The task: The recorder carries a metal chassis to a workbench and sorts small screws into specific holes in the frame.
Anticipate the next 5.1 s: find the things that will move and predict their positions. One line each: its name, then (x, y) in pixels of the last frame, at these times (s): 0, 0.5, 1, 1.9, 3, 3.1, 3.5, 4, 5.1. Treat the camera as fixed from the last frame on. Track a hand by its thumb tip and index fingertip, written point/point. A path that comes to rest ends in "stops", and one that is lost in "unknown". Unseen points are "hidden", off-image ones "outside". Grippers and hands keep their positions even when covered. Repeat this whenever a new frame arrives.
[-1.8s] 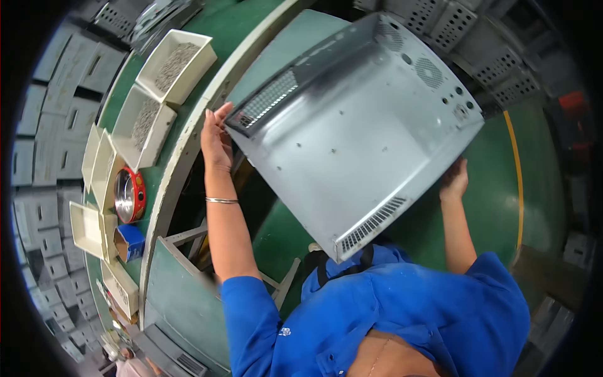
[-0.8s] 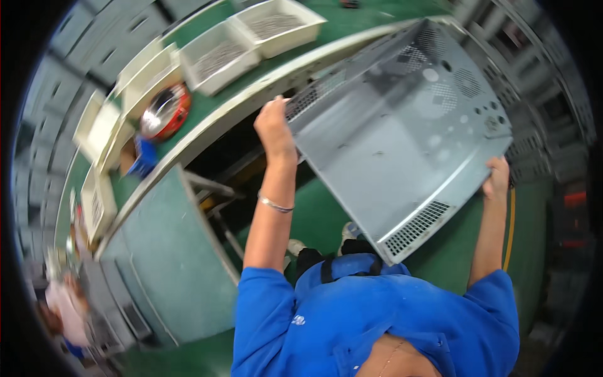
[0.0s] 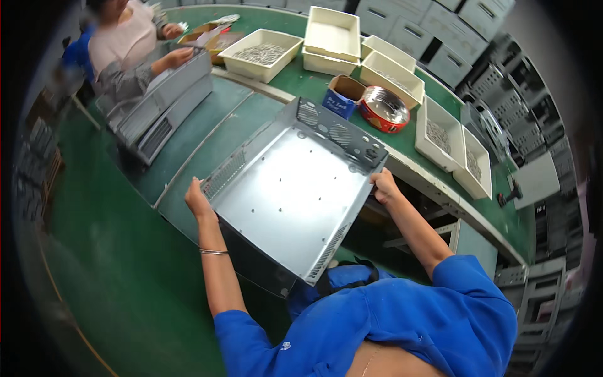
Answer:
gray metal chassis: (294, 188) (281, 177) (275, 169) stops
handful of small dark screws: hidden hidden hidden (345, 101) (342, 90) (344, 90) (332, 100) (310, 132) (301, 160)
left hand: (193, 179)/(203, 178) (178, 183)/(191, 185) (216, 174)/(210, 172) (345, 102)/(343, 103) (337, 81)/(344, 84) (341, 80)/(345, 85) (323, 90)/(330, 92) (299, 128)/(304, 120) (280, 149)/(300, 147)
right hand: (368, 180)/(365, 169) (338, 166)/(343, 152) (351, 93)/(348, 95) (347, 92)/(342, 89) (359, 71)/(355, 71) (364, 64)/(358, 65) (436, 52)/(436, 54) (453, 72)/(457, 79) (293, 143)/(295, 148)

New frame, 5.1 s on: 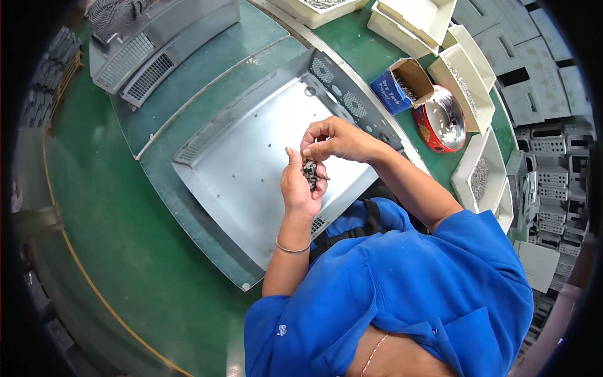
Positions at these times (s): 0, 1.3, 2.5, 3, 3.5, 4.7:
small metal screw: (304, 157) (325, 79) (332, 76) stops
left hand: (288, 148)/(315, 153) (302, 147)/(312, 146) unknown
right hand: (306, 152)/(306, 156) (326, 80)/(323, 82) (332, 76)/(331, 77) stops

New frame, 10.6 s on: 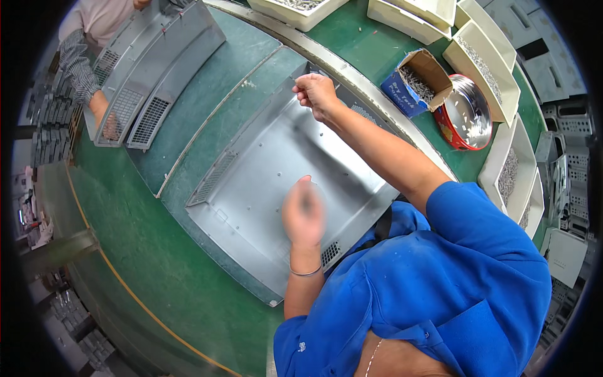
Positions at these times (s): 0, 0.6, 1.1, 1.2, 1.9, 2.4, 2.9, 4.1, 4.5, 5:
handful of small dark screws: (307, 201) (308, 202) (300, 201) (295, 202) (276, 210) (271, 212) (278, 210) (283, 210) stops
small metal screw: hidden hidden (312, 183) (312, 183) (307, 182) (306, 177) (271, 105) (272, 97) (274, 97) (268, 99)
left hand: (297, 188)/(305, 179) (299, 188)/(308, 179) (289, 189)/(297, 181) (282, 190)/(289, 182) (260, 199)/(263, 192) (257, 201)/(259, 193) (265, 198)/(268, 191) (269, 197)/(273, 190) stops
right hand: (298, 83)/(298, 83) (296, 78)/(294, 82) (294, 77)/(293, 82) (294, 76)/(292, 82) (315, 185)/(311, 173) (315, 177)/(313, 168) (282, 100)/(283, 95) (280, 95)/(287, 92) (280, 92)/(285, 93) (278, 92)/(280, 95)

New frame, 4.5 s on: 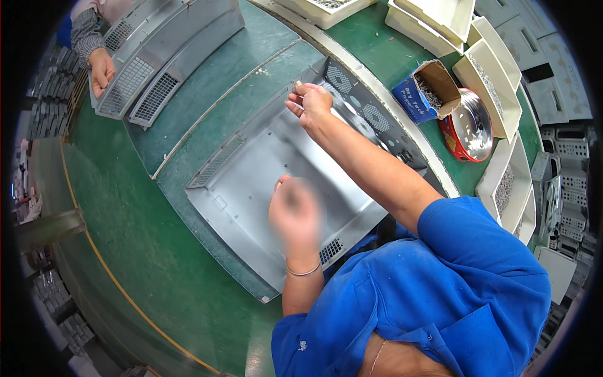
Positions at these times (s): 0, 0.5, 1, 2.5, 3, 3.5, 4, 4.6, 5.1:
handful of small dark screws: (292, 199) (293, 199) (289, 200) hidden (261, 214) (260, 213) (260, 214) (254, 218) (253, 218)
small metal screw: hidden hidden hidden hidden hidden hidden (250, 201) (214, 174) (203, 173)
right hand: (298, 83)/(302, 84) (296, 82)/(297, 85) (291, 108)/(289, 124) (254, 126)/(252, 128) (252, 124)/(249, 132) (250, 122)/(248, 127) (250, 195)/(251, 197) (215, 173)/(218, 176) (206, 173)/(208, 173)

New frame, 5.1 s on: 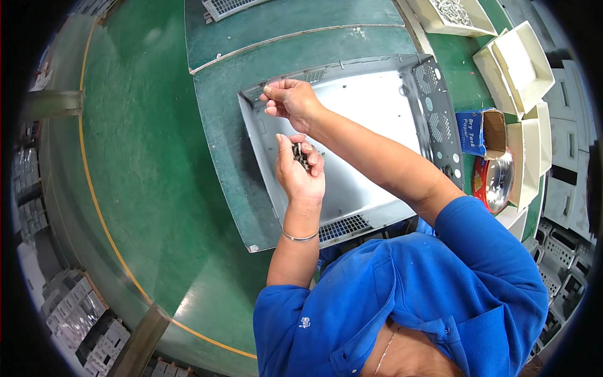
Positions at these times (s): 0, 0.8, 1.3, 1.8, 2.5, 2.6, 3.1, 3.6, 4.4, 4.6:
handful of small dark screws: (301, 156) (302, 156) (299, 157) (298, 158) (297, 160) (298, 159) (295, 162) (293, 162) (297, 181) (298, 184)
left hand: (277, 138)/(297, 139) (278, 138)/(298, 139) (277, 138)/(294, 141) (277, 139)/(293, 141) (274, 141)/(294, 144) (275, 141)/(294, 144) (272, 144)/(291, 147) (272, 147)/(288, 146) (269, 161)/(297, 158) (273, 167)/(294, 165)
right hand: (267, 89)/(268, 91) (271, 85)/(268, 87) (269, 88)/(268, 88) (270, 86)/(263, 90) (270, 87)/(262, 91) (269, 89)/(264, 92) (270, 89)/(265, 91) (271, 89)/(265, 93) (298, 163)/(295, 160) (293, 165)/(292, 165)

